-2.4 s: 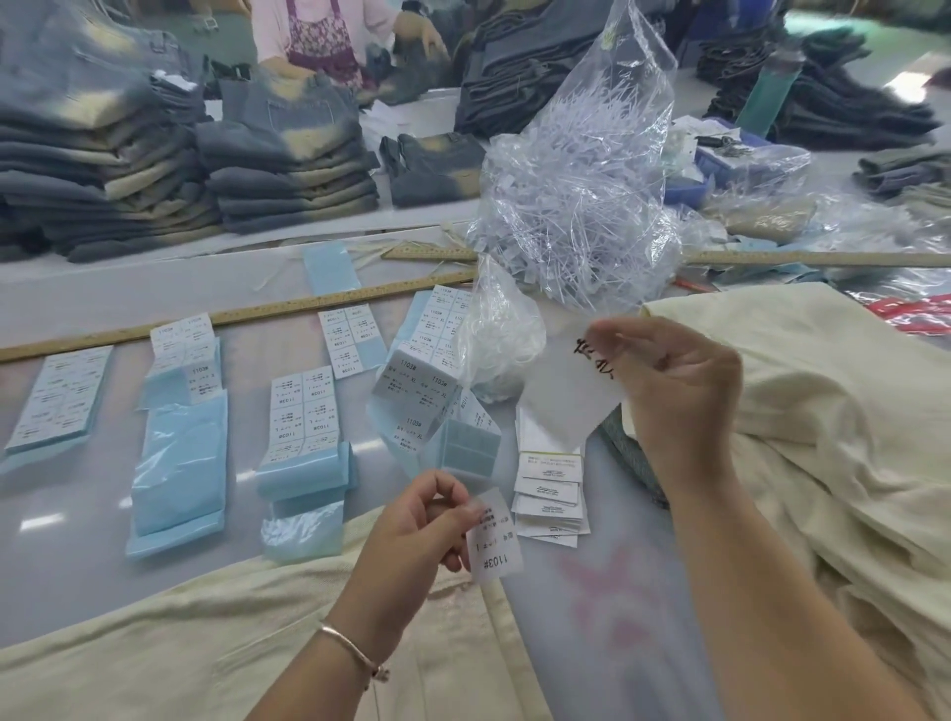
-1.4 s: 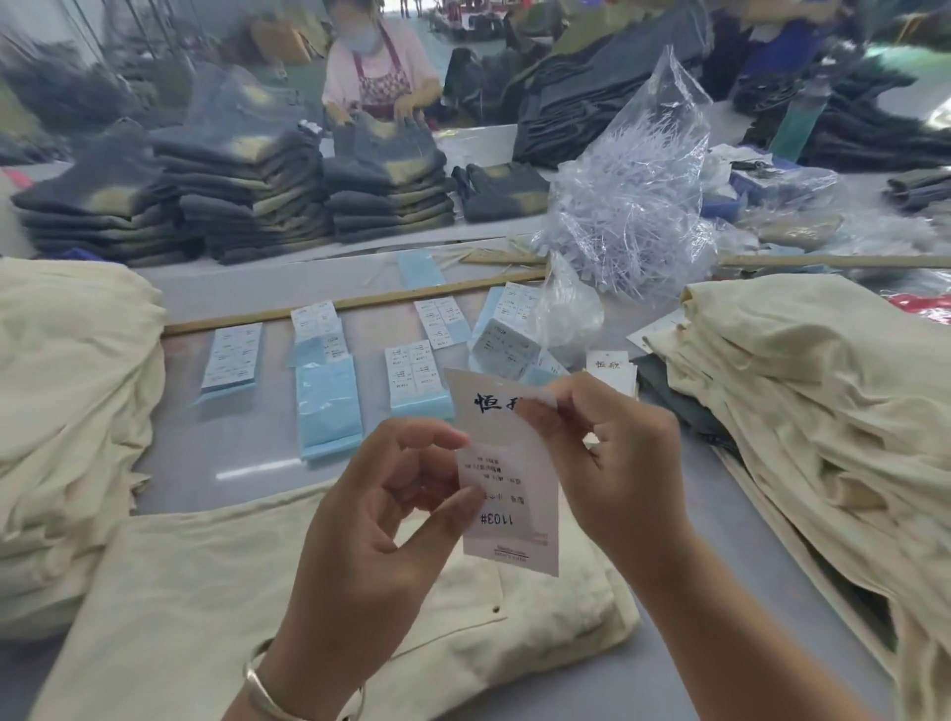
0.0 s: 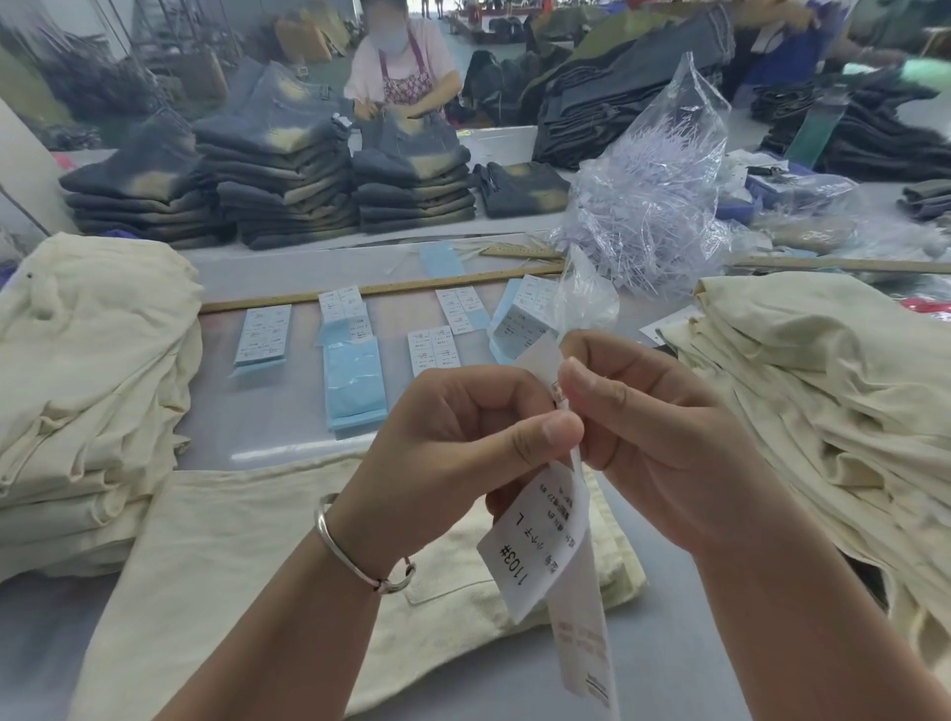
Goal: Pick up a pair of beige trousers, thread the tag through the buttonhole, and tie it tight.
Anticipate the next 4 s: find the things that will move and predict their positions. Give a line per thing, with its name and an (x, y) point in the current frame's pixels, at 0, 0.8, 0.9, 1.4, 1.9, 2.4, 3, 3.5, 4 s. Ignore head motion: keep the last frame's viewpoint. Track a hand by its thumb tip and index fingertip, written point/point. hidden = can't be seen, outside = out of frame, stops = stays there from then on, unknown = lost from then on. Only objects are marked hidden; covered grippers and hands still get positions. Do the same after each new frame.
white hang tag: (576, 572) (544, 423) (537, 424) (539, 416) (548, 409) (561, 421) (576, 437) (569, 435) (592, 420)
white size sticker: (532, 538) (544, 430) (543, 433) (536, 431) (547, 423) (563, 422) (574, 442) (565, 443) (588, 419)
left hand: (584, 395)/(557, 438) (538, 405)/(514, 391) (544, 411)/(518, 393) (553, 409)/(520, 389) (558, 435)/(511, 404) (563, 409)/(562, 415) (550, 392)/(568, 404) (557, 395)/(556, 431) (579, 381)/(582, 410)
right hand: (561, 365)/(574, 411) (565, 370)/(562, 361) (563, 367)/(550, 358) (561, 366)/(542, 364) (567, 371)/(559, 374) (573, 372)/(548, 385) (590, 451)/(584, 453) (583, 328)/(559, 298) (582, 323)/(596, 314)

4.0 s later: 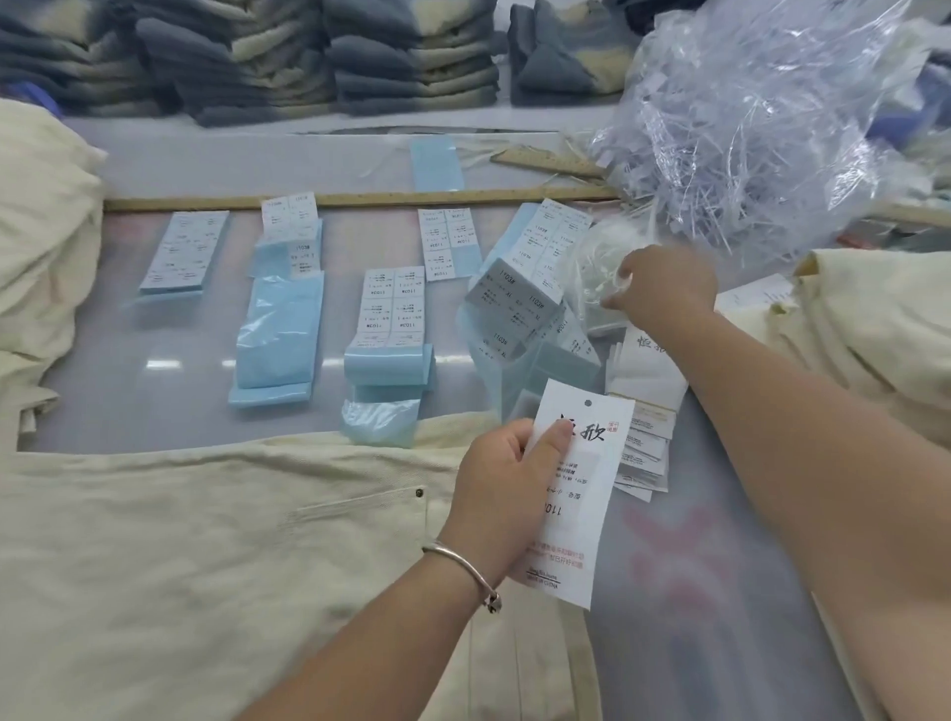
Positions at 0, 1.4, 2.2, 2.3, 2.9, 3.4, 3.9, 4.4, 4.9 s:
white hang tag: (572, 491) (433, 589) outside outside outside outside outside outside (442, 656)
white size sticker: (566, 488) (423, 598) outside outside outside outside outside hidden hidden
white tag string: hidden (836, 179) (536, 618) (516, 647) outside outside outside outside (385, 608)
left hand: (565, 418)/(559, 469) (432, 488)/(461, 520) outside outside outside outside outside outside (306, 501)/(309, 544)
right hand: (605, 293)/(631, 280) (838, 50)/(721, 148) (527, 565)/(429, 545) (520, 590)/(421, 557) outside outside outside outside (500, 713)/outside

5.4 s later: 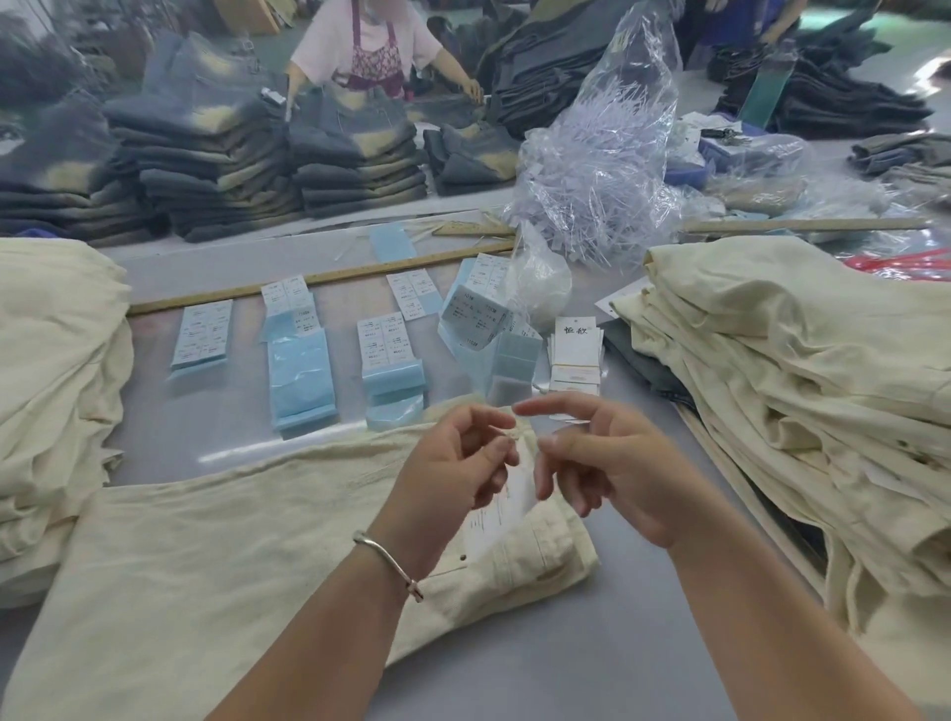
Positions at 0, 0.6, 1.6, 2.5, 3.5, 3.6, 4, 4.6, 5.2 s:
white hang tag: (501, 505) (568, 485) (601, 449) (598, 455) (596, 437) (601, 435) (577, 427) (556, 416) (550, 415)
white tag string: (513, 433) (586, 406) (497, 448) (503, 437) (507, 432) (515, 431) (527, 423) (522, 429) (515, 430)
left hand: (504, 441)/(511, 431) (583, 406)/(580, 408) (490, 442)/(497, 437) (495, 436)/(495, 438) (496, 405)/(497, 410) (496, 401)/(498, 406) (513, 432)/(519, 430) stops
right hand: (533, 446)/(514, 417) (592, 402)/(593, 428) (497, 449)/(495, 458) (502, 444)/(499, 441) (524, 439)/(513, 440) (537, 437)/(535, 437) (532, 426)/(530, 426) (525, 420)/(518, 424) (522, 425)/(520, 424)

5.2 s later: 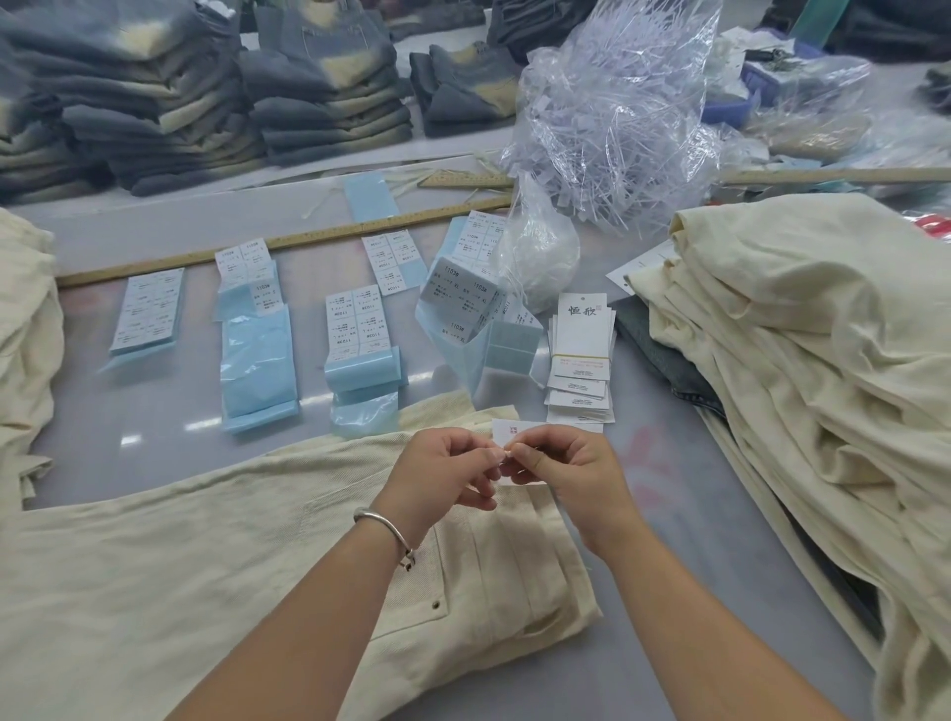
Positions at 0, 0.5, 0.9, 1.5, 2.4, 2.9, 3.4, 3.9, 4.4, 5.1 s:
white hang tag: (547, 433) (541, 436) (542, 434) (541, 437) (551, 460) (490, 507) (785, 475) outside outside hidden
white size sticker: hidden hidden hidden hidden (557, 461) (489, 507) (786, 478) outside outside hidden
white tag string: (504, 452) (511, 441) (511, 448) (507, 453) (481, 457) (439, 487) hidden hidden hidden hidden
beige trousers: (290, 580) (290, 580) (290, 580) (290, 580) (290, 580) (346, 580) (494, 421) outside (885, 301) (769, 257)
left hand: (501, 453)/(503, 461) (494, 440)/(499, 446) (501, 447)/(505, 456) (506, 456)/(488, 451) (329, 551)/(342, 523) (58, 677)/outside (168, 592)/(227, 503) outside (914, 265)/(917, 237) (469, 414)/(494, 427)
right hand: (512, 448)/(508, 449) (520, 442)/(515, 445) (515, 445)/(510, 448) (513, 447)/(507, 453) (462, 522)/(536, 499) (417, 579)/(457, 526) (735, 591)/(827, 435) outside outside (485, 461)/(522, 464)

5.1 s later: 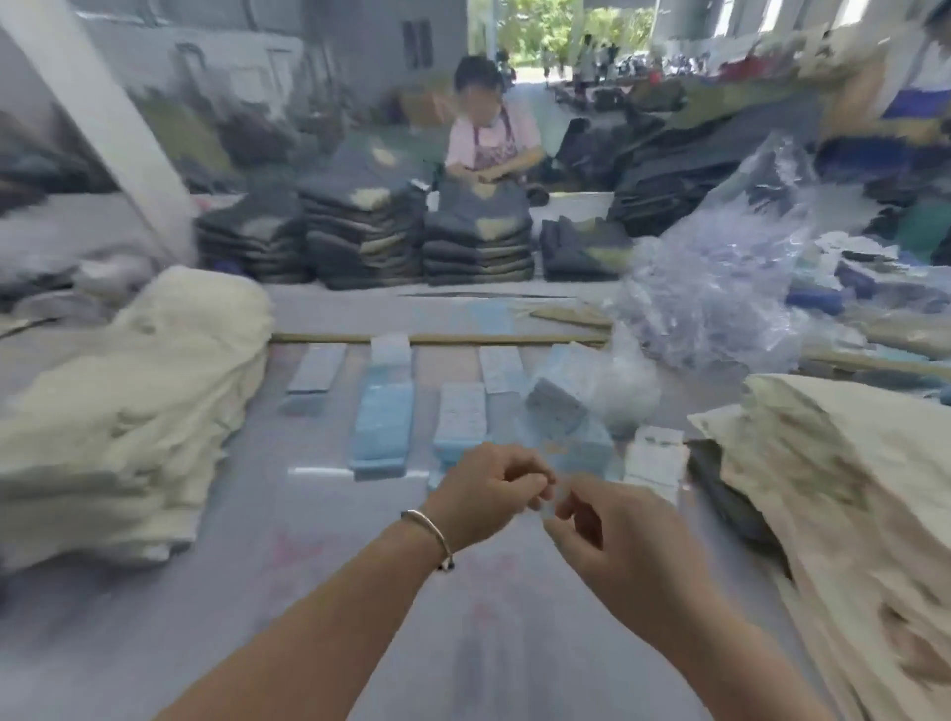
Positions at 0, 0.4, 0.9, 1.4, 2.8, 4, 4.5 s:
beige trousers: (134, 372) (134, 372) outside (105, 416) (500, 632) (419, 672) (446, 643)
left hand: (538, 485)/(554, 497) (73, 424)/(56, 405) outside (170, 499)/(186, 479) (285, 695)/outside (276, 538)/(302, 564) (235, 571)/(244, 557)
right hand: (544, 514)/(570, 521) (202, 554)/(209, 546) (135, 421)/(154, 439) (190, 426)/(185, 416) (523, 588)/(560, 535) (447, 619)/(499, 551) (606, 592)/(570, 562)

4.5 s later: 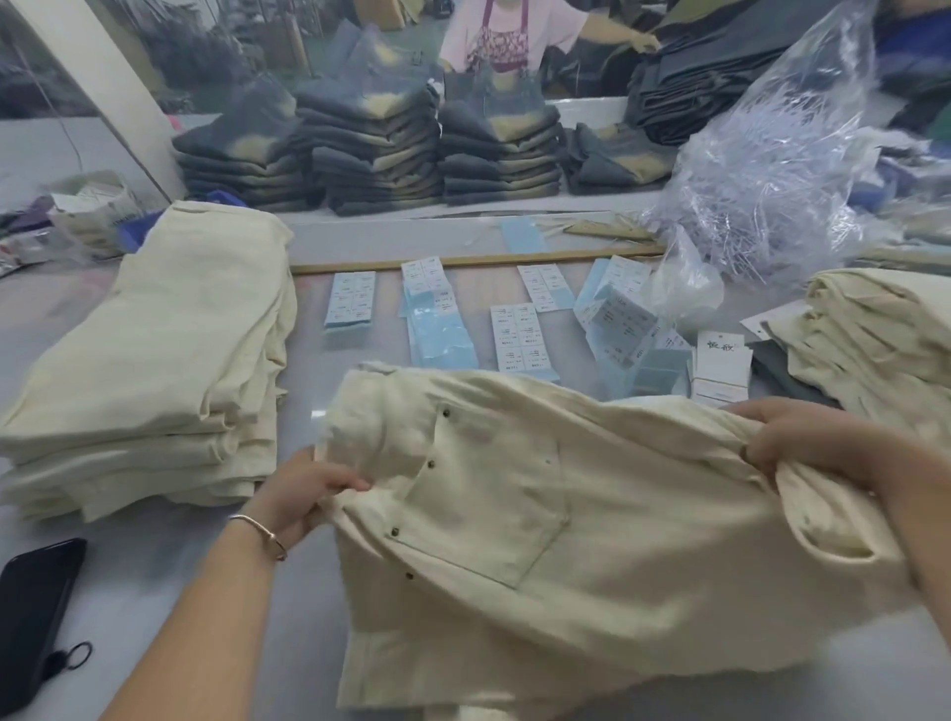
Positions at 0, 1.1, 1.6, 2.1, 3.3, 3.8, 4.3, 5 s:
beige trousers: (594, 535) (604, 564) (624, 568) (616, 559) (620, 554) (593, 565) (596, 557) (509, 506)
blue sticker backing sheet: (435, 315) (435, 315) (435, 315) (435, 315) (435, 315) (435, 315) (435, 315) (443, 334)
left hand: (367, 490)/(377, 476) (417, 498)/(412, 523) (473, 485)/(474, 465) (463, 512)/(484, 509) (440, 491)/(468, 483) (408, 503)/(352, 469) (476, 500)/(470, 489) (468, 367)/(452, 335)
right hand: (766, 474)/(704, 455) (501, 481)/(480, 470) (503, 473)/(479, 476) (521, 497)/(501, 487) (514, 538)/(496, 555) (633, 515)/(641, 465) (649, 485)/(649, 467) (515, 366)/(503, 353)

